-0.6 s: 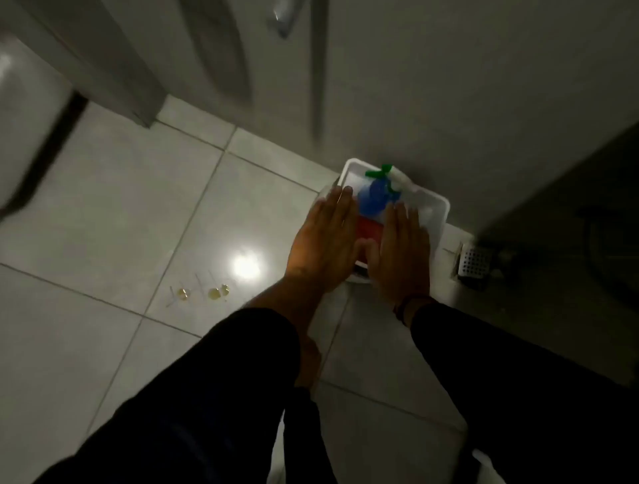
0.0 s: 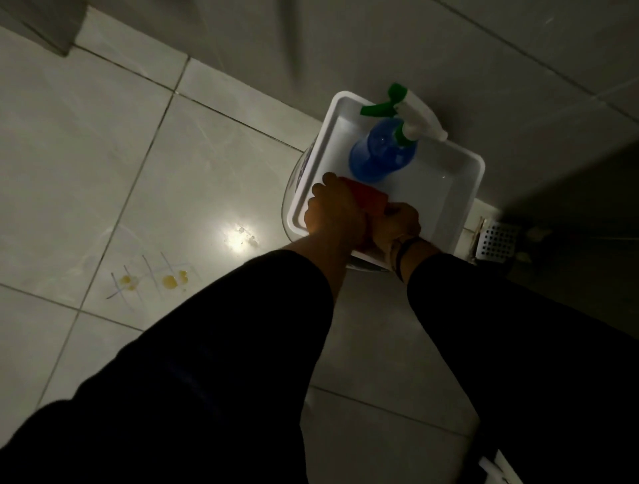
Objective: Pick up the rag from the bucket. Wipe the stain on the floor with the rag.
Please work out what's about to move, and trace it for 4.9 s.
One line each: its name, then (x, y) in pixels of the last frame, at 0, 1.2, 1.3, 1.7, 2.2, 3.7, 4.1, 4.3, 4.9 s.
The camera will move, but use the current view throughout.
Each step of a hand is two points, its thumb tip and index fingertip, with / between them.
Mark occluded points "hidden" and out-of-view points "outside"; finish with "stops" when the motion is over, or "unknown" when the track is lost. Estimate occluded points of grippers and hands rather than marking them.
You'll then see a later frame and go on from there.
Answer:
red rag: (361, 208) (138, 273) (131, 252) (119, 250) (166, 295) (205, 324) (90, 265) (178, 333) (186, 340)
left hand: (363, 210)/(330, 183) (105, 350)/(81, 340) (109, 343)/(81, 334) (123, 334)/(90, 325) stops
right hand: (366, 208)/(377, 210) (127, 285)/(121, 267) (118, 261)/(110, 244) (119, 273)/(104, 243) (165, 315)/(143, 300) (198, 335)/(178, 316) (95, 290)/(77, 271) (176, 355)/(149, 338) (177, 351)/(166, 334)

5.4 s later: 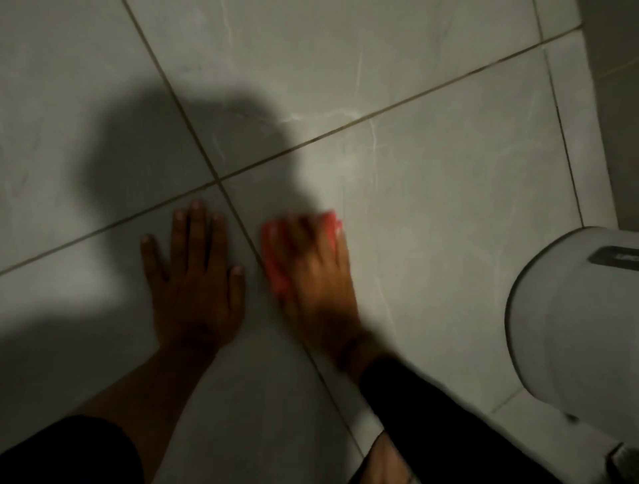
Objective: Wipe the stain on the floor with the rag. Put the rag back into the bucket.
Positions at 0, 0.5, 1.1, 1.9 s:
red rag: (301, 251) (369, 227) outside outside
left hand: (231, 267)/(207, 215) (234, 267)/(211, 216) (587, 453)/(543, 461) outside
right hand: (283, 266)/(284, 225) (338, 254)/(353, 211) outside outside

